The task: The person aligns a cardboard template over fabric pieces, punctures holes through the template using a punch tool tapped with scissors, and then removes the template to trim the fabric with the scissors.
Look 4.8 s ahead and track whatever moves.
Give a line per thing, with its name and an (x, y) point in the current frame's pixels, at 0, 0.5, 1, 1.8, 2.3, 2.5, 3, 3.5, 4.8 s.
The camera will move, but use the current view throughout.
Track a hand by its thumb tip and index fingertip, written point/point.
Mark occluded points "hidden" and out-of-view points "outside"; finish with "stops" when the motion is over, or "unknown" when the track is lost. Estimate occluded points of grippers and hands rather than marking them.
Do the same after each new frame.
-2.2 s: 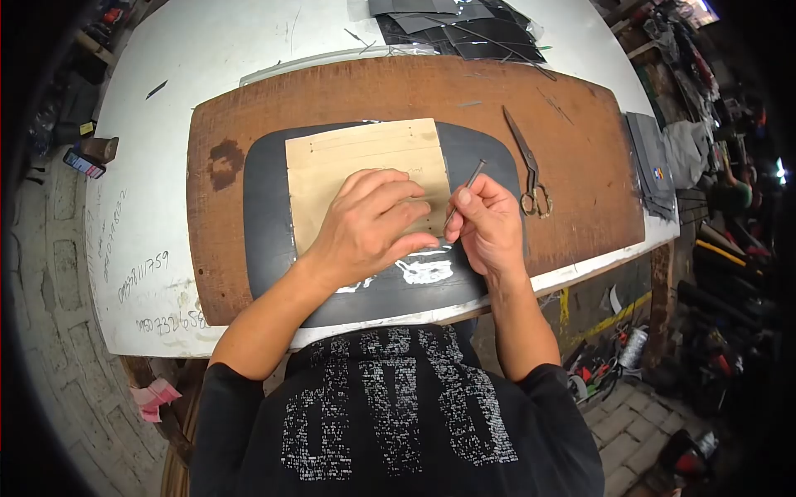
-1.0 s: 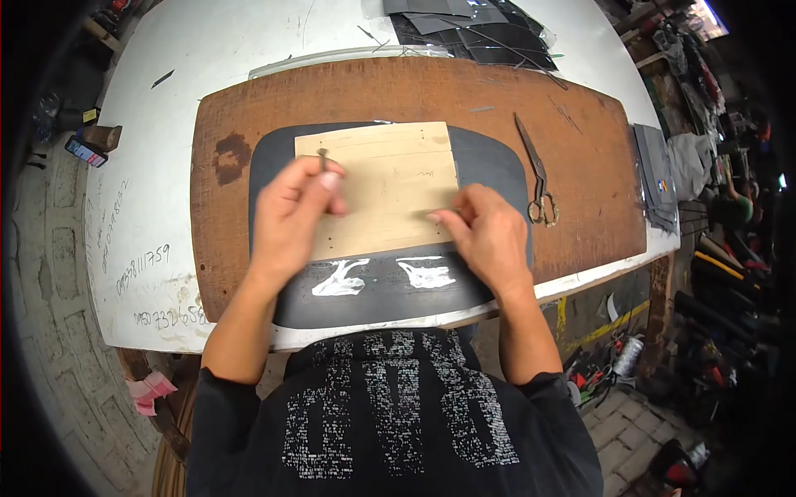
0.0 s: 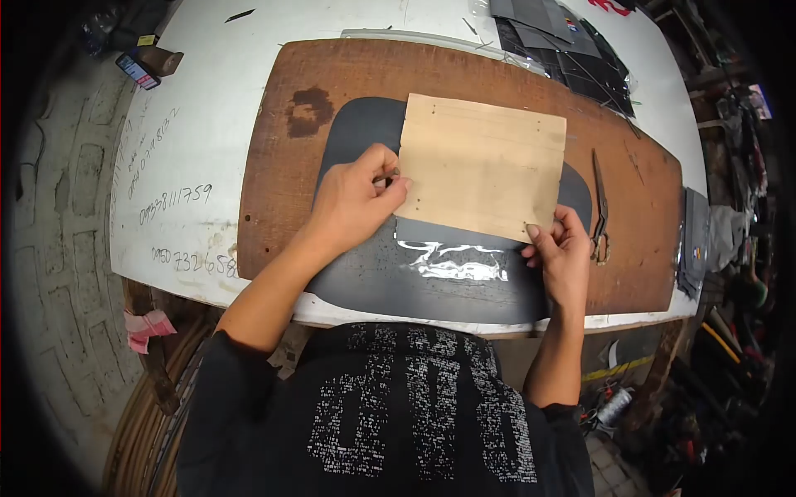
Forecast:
tan cardboard template: (480, 164) (480, 175) (481, 174) (481, 174) (482, 175) (481, 176) (482, 177) stops
left hand: (400, 187)/(391, 175) (401, 227)/(400, 193) (401, 235)/(401, 196) (399, 237)/(401, 198) (397, 239)/(398, 201) stops
right hand: (532, 224)/(536, 212) (535, 227)/(538, 221) (537, 227)/(539, 221) (536, 230)/(539, 223) (537, 230)/(539, 224) (536, 231)/(539, 224) (536, 232)/(539, 225) (535, 232)/(544, 214) (540, 242)/(554, 216)

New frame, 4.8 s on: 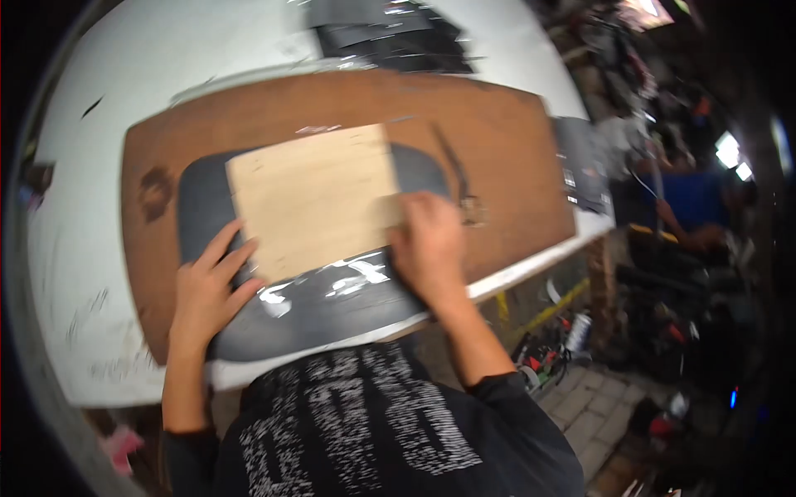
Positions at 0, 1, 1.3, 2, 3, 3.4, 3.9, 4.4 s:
tan cardboard template: (316, 201) (323, 192) (320, 183) stops
metal nail punch: hidden hidden hidden (262, 225) (271, 230) (278, 232) stops
large metal scissors: (458, 176) (458, 176) (458, 176) (458, 176) (458, 176) (459, 169) (470, 188) (523, 180)
left hand: (257, 285)/(249, 247) (179, 245)/(187, 232) (186, 239)/(191, 227) (272, 230)/(263, 225) (280, 240)/(273, 239) (284, 243)/(278, 241) stops
right hand: (397, 233)/(399, 203) (323, 286)/(310, 265) (329, 270)/(315, 253) (323, 266)/(307, 250) (326, 265)/(310, 246) (432, 210)/(458, 176) (475, 218)/(488, 191) (513, 202)/(520, 177)

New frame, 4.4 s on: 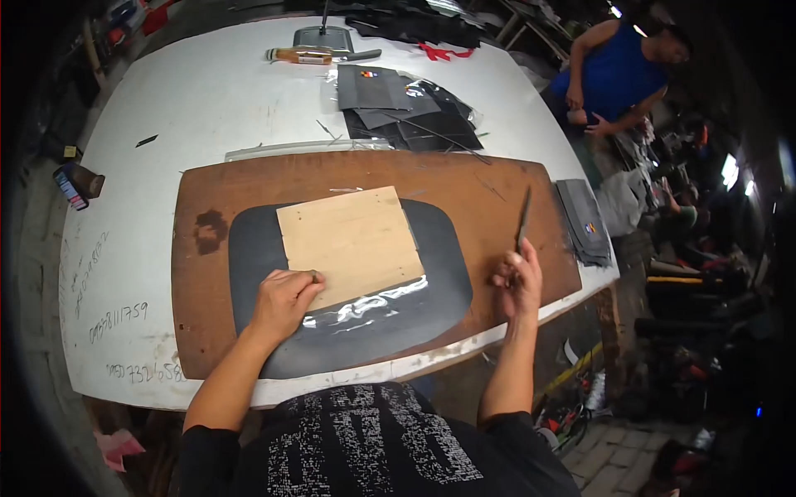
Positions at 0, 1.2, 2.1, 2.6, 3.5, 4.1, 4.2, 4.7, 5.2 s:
large metal scissors: (520, 240) (323, 269) (344, 247) (344, 247) (330, 272) (424, 235) (460, 230) (467, 235) (467, 235)
right hand: (509, 258)/(516, 237) (337, 312)/(322, 265) (348, 287)/(347, 249) (348, 288)/(346, 249) (347, 320)/(335, 270) (419, 268)/(426, 236) (445, 255)/(457, 235) (416, 265)/(429, 274) (410, 266)/(425, 273)

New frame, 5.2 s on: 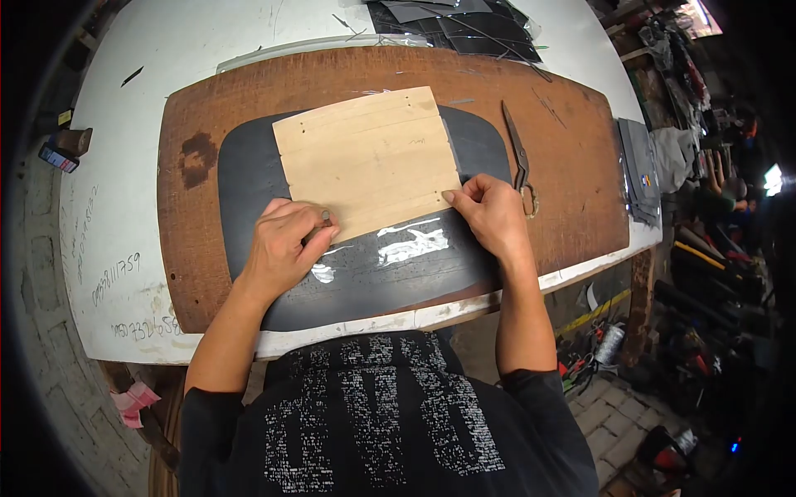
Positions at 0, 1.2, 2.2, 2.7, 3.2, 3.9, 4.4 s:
metal nail punch: (326, 219) (327, 222) (433, 168) (433, 169) (439, 175) (448, 180) (448, 181)
large metal scissors: (521, 160) (521, 160) (521, 160) (521, 160) (521, 160) (501, 173) (456, 164)
left hand: (330, 228)/(323, 230) (331, 230)/(325, 230) (437, 186)/(427, 180) (436, 185)/(425, 181) (440, 190)/(434, 185) stops
right hand: (449, 194)/(466, 204) (451, 201)/(472, 182) (453, 201)/(473, 183) (452, 200)/(473, 183) (479, 199)/(506, 175) (498, 223)/(520, 174) (454, 236)/(465, 187)

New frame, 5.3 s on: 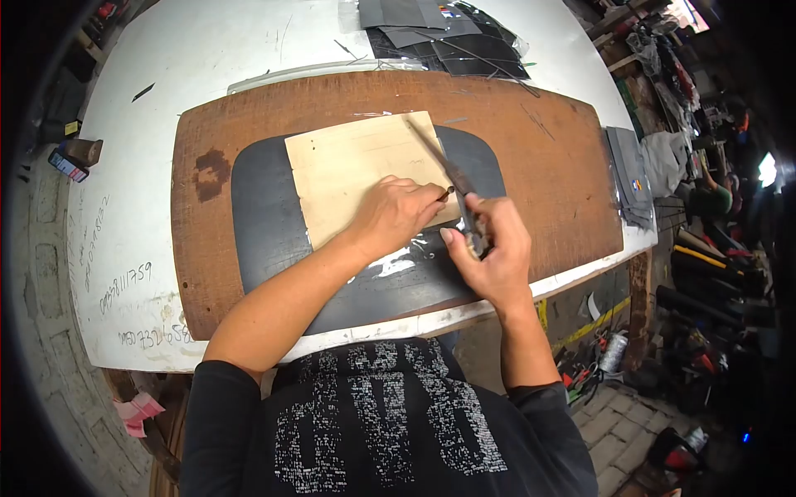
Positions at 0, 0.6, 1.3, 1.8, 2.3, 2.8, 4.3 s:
tan cardboard template: (368, 175) (368, 175) (368, 175) (368, 175) (368, 175) (368, 175) (280, 173)
metal nail punch: (445, 195) (439, 193) (441, 193) (450, 204) (452, 203) (418, 164) (278, 147)
large metal scissors: (458, 181) (488, 180) (483, 184) (463, 191) (459, 183) (501, 175) hidden
left hand: (436, 206)/(433, 200) (441, 207)/(433, 202) (441, 208)/(434, 205) (443, 215)/(438, 207) (441, 217)/(438, 208) (428, 176)/(419, 181) (292, 151)/(297, 162)
right hand: (452, 230)/(472, 197) (496, 216)/(497, 188) (487, 218)/(492, 190) (466, 243)/(479, 202) (469, 236)/(480, 196) (494, 201)/(508, 183) (494, 172)/(494, 163)

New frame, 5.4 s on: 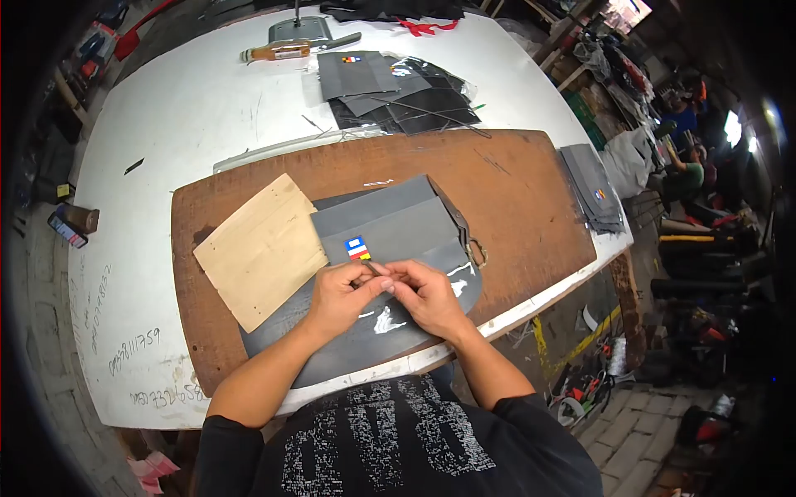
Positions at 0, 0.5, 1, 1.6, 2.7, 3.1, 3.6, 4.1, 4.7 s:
tan cardboard template: (261, 251) (261, 251) (251, 222) (268, 208) (232, 130) (215, 127) stops
metal nail punch: (372, 268) (313, 187) (218, 116) (218, 116) (218, 116) (218, 116) (218, 116) (218, 116) hidden
gray fabric stack with flag patch: (391, 234) (409, 224) (389, 251) (401, 239) stops
left hand: (386, 282)/(384, 276) (368, 274)/(346, 230) (357, 263)/(319, 212) (275, 192)/(269, 171) (231, 134)/(233, 121) (225, 150)/(218, 149) (223, 179)/(214, 161) (229, 179)/(225, 157) (224, 155)/(222, 136)
right hand: (389, 283)/(383, 268) (311, 199)/(312, 195) (309, 192)/(314, 178) (446, 237)/(467, 209) (447, 237)/(467, 210) stops

